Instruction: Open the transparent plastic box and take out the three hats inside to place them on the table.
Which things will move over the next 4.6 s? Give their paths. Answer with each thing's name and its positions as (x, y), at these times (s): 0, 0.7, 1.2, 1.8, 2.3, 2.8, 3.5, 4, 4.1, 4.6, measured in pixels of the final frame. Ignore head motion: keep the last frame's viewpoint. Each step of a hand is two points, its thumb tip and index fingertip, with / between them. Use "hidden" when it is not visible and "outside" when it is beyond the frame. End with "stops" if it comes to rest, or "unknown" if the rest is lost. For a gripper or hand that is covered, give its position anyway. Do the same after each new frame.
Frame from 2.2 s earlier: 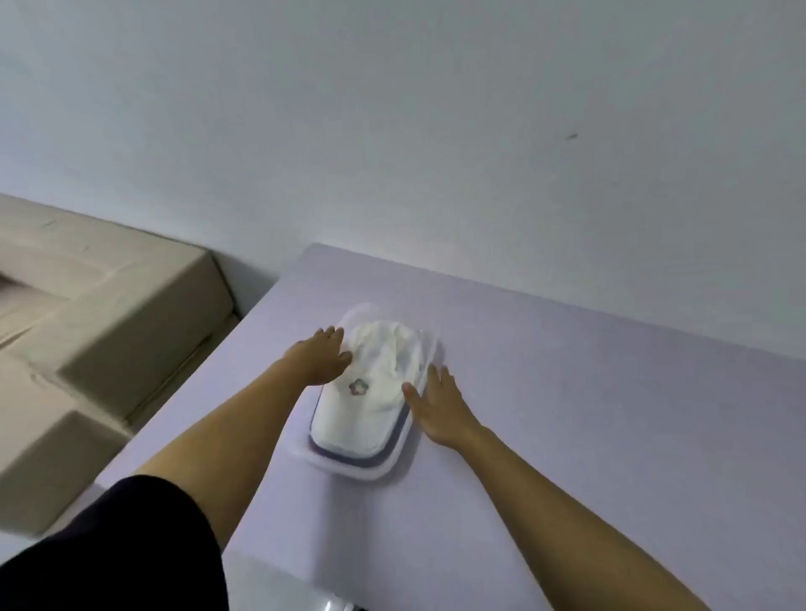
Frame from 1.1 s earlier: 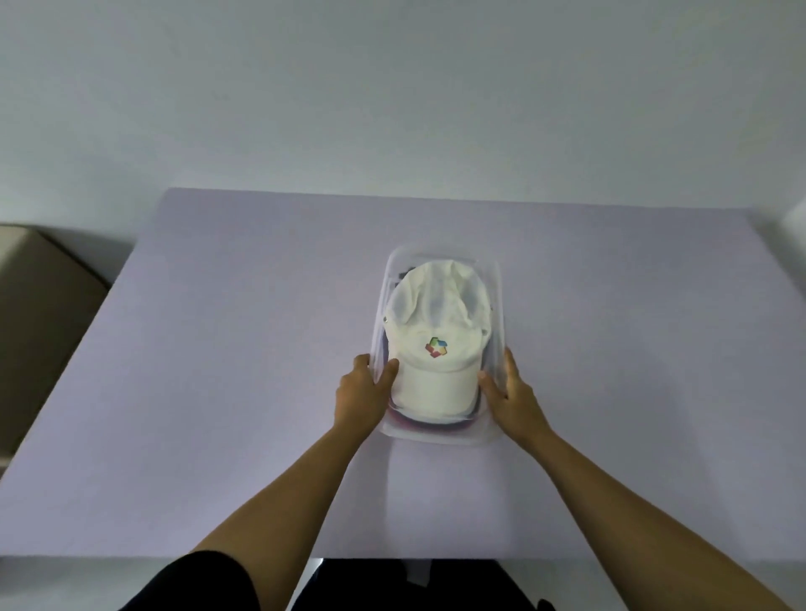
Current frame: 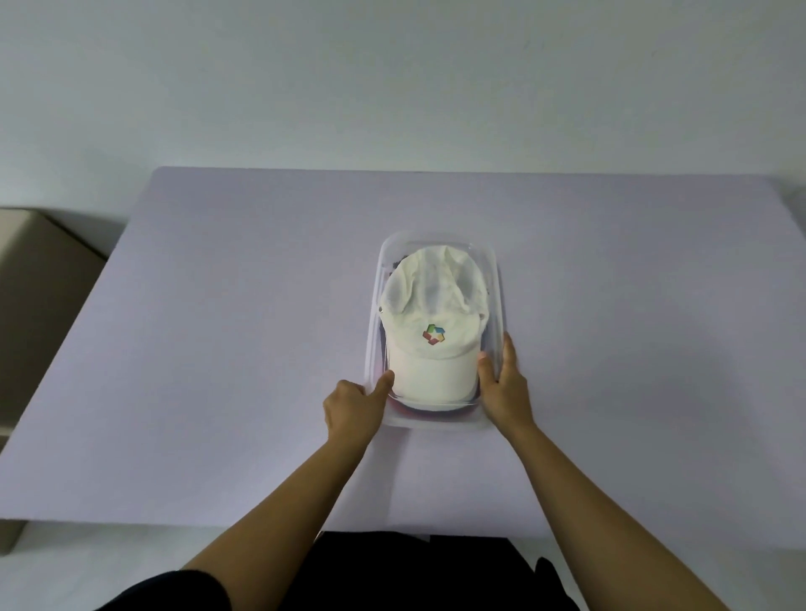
transparent plastic lid: (436, 326) (437, 330) (441, 319) (300, 322) (314, 335) stops
white cap with colorful logo: (435, 328) (432, 328) (432, 328) (432, 328) (432, 328) (432, 328) (432, 328) (428, 325) (425, 328) (517, 253)
left hand: (388, 370)/(362, 405) (387, 370)/(362, 390) (396, 348)/(380, 345) (230, 358)/(228, 348) (268, 374)/(255, 370) (294, 363)/(272, 334) (407, 390)/(415, 353) (392, 400)/(406, 371) (388, 405)/(402, 380) (382, 387)/(363, 345)
right hand: (483, 353)/(506, 332) (486, 357)/(508, 337) (534, 350)/(501, 342) (486, 375)/(498, 337) (484, 374)/(496, 335) (473, 373)/(491, 331) (433, 399)/(448, 339) (446, 325)/(462, 314) (452, 322)/(461, 322) (585, 250)/(584, 243)

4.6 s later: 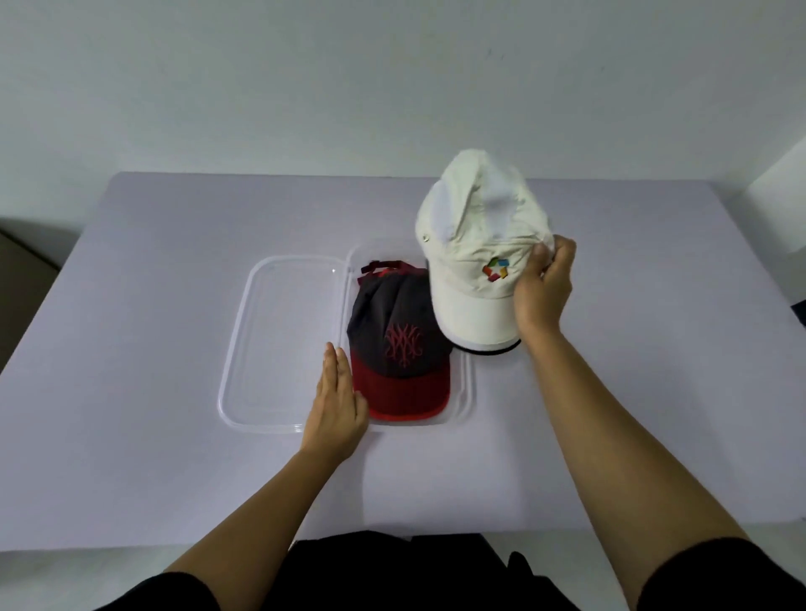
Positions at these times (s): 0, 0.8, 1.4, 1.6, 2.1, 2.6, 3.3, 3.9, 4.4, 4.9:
white cap with colorful logo: (484, 252) (547, 250) stops
dark gray cap with maroon brim: (401, 343) (401, 343) (398, 323) (459, 306) (553, 381) stops
red cap with black patch: hidden hidden hidden (410, 340) (410, 340) (410, 340) (434, 271) (682, 250) (638, 291) (634, 295)
left hand: (356, 388)/(336, 347) (353, 390)/(334, 345) (372, 317)/(326, 282) (439, 292)/(394, 239) (545, 377)/(515, 324) (410, 319)/(385, 282) (422, 208)/(419, 228) (659, 197)/(653, 216) (619, 255)/(602, 256) (575, 317)/(569, 293)
right hand: (546, 248)/(545, 241) (470, 258)/(466, 251) (420, 289)/(420, 264) (504, 259)/(512, 225) (595, 339)/(596, 316) (457, 305)/(457, 280) (459, 271)/(487, 225) (695, 252)/(724, 207) (657, 285)/(673, 251) (609, 347)/(619, 306)

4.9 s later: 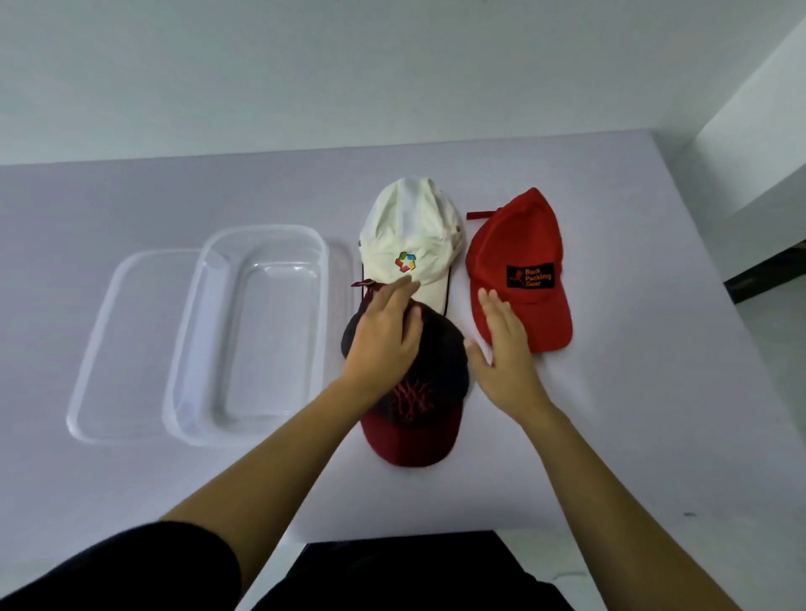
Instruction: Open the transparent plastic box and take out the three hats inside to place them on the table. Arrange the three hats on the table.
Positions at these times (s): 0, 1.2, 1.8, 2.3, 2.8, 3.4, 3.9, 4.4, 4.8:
dark gray cap with maroon brim: (409, 382) (404, 353) (400, 309) (409, 314) (413, 317) (413, 314) (398, 326) (390, 318) (398, 329)
left hand: (413, 314)/(413, 286) (388, 428)/(396, 370) (380, 399)/(379, 334) (379, 379)/(353, 327) (363, 377)/(368, 340) (373, 378)/(375, 315) (362, 403)/(377, 342) (375, 378)/(373, 335) (372, 399)/(340, 343)
right hand: (468, 342)/(481, 295) (467, 431)/(477, 377) (455, 370)/(476, 302) (452, 380)/(460, 315) (453, 393)/(455, 320) (457, 384)/(455, 314) (443, 387)/(454, 321) (429, 387)/(448, 311) (422, 393)/(451, 312)

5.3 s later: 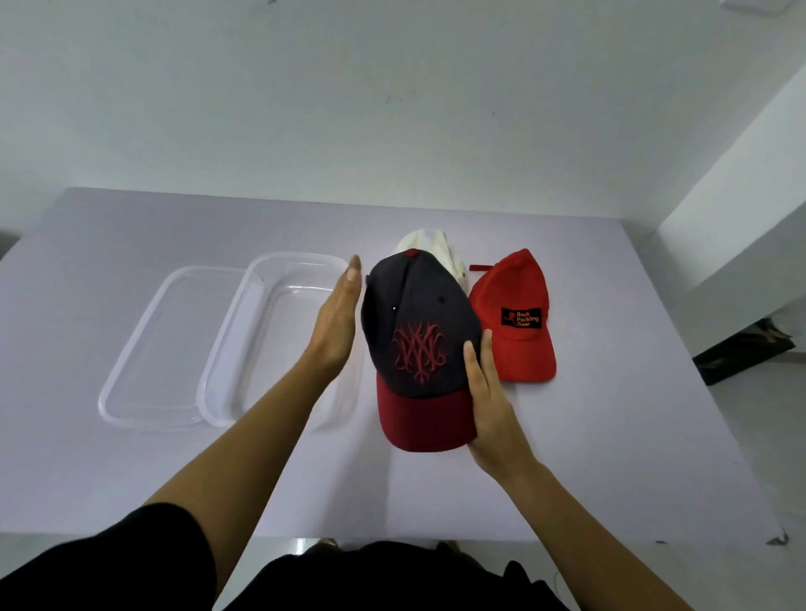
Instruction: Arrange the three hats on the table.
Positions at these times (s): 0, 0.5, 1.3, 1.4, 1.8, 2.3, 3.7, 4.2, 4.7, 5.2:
dark gray cap with maroon brim: (421, 350) (406, 367) (417, 418) (417, 422) stops
red cap with black patch: (514, 316) (514, 316) (514, 316) (514, 316) (514, 316) (517, 313) (552, 289) (548, 281) (546, 300) (528, 304)
left hand: (362, 273)/(362, 256) (406, 285)/(416, 298) (414, 353)/(405, 359) (413, 357)/(405, 362) (428, 316)/(420, 306) (502, 384)/(495, 332) (503, 335)/(502, 291) (505, 338)/(504, 289) (524, 357)/(525, 315) (519, 365)/(517, 319)
right hand: (447, 396)/(471, 339) (474, 373)/(473, 323) (451, 367)/(458, 391) (449, 370)/(456, 392) (501, 345)/(492, 348) (536, 382)/(554, 341) (581, 342)/(584, 312) (574, 345)/(597, 302) (553, 376)/(571, 327) (551, 353)/(567, 317)

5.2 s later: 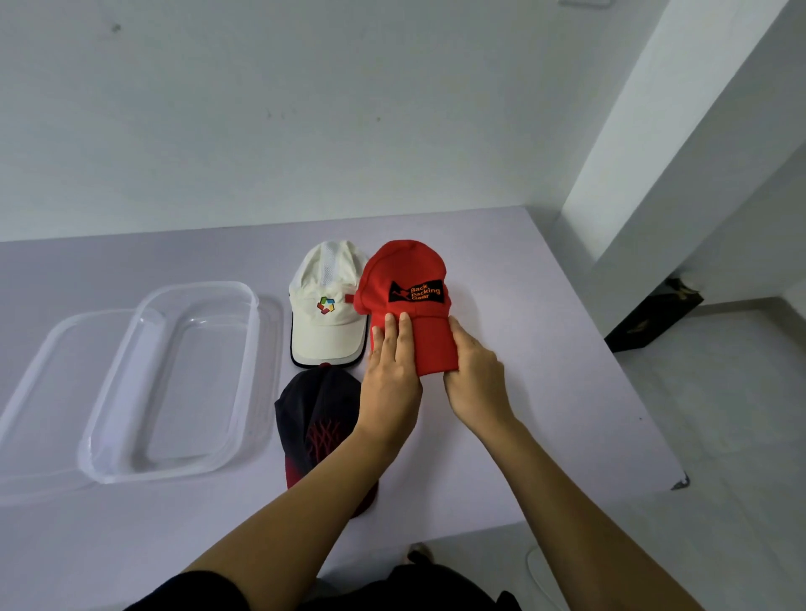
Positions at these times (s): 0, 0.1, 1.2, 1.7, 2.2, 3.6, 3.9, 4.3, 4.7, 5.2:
white cap with colorful logo: (327, 304) (327, 304) (327, 304) (327, 304) (327, 304) (327, 304) (327, 304) (330, 302) (329, 283) (306, 254)
red cap with black patch: (408, 304) (406, 306) (425, 308) (442, 341) (453, 358) (445, 376) stops
left hand: (410, 365)/(401, 320) (410, 358)/(400, 320) (394, 275)/(395, 264) (420, 289)/(422, 288) (429, 299)/(432, 289) (331, 287)/(339, 280) (285, 325)/(298, 312) (297, 358)/(301, 334) (300, 329)/(300, 284) (274, 293)/(270, 260)
right hand: (434, 348)/(448, 310) (436, 349)/(443, 313) (458, 379)/(468, 326) (494, 310)/(491, 288) (503, 292)/(462, 304) (396, 290)/(386, 283) (354, 353)/(347, 303) (339, 360)/(349, 305) (347, 321)/(361, 283) (336, 293)/(332, 256)

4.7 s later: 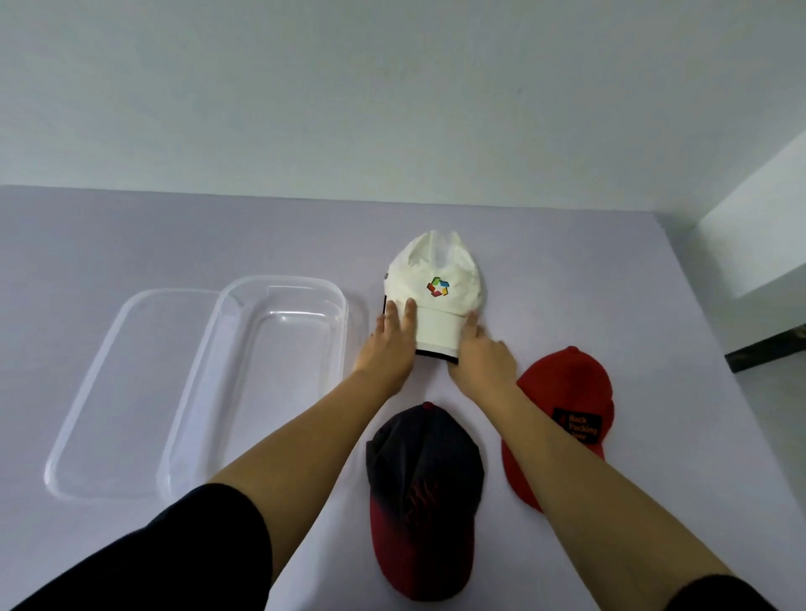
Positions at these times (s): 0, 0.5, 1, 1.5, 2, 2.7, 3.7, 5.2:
white cap with colorful logo: (433, 295) (424, 269) (448, 268) (430, 254) (436, 262) (467, 274) (432, 316) (456, 262)
left hand: (398, 350)/(404, 296) (386, 317)/(384, 273) (418, 322)/(410, 267) (395, 337)/(401, 273) (398, 339)/(405, 278) (432, 341)/(432, 270) (419, 200)/(385, 258) (396, 264)/(414, 286)
right hand: (455, 349)/(476, 305) (463, 329)/(462, 280) (489, 336)/(497, 276) (471, 326)/(481, 264) (471, 322)/(487, 254) (482, 344)/(514, 273) (512, 266)/(537, 234) (515, 266)/(469, 280)

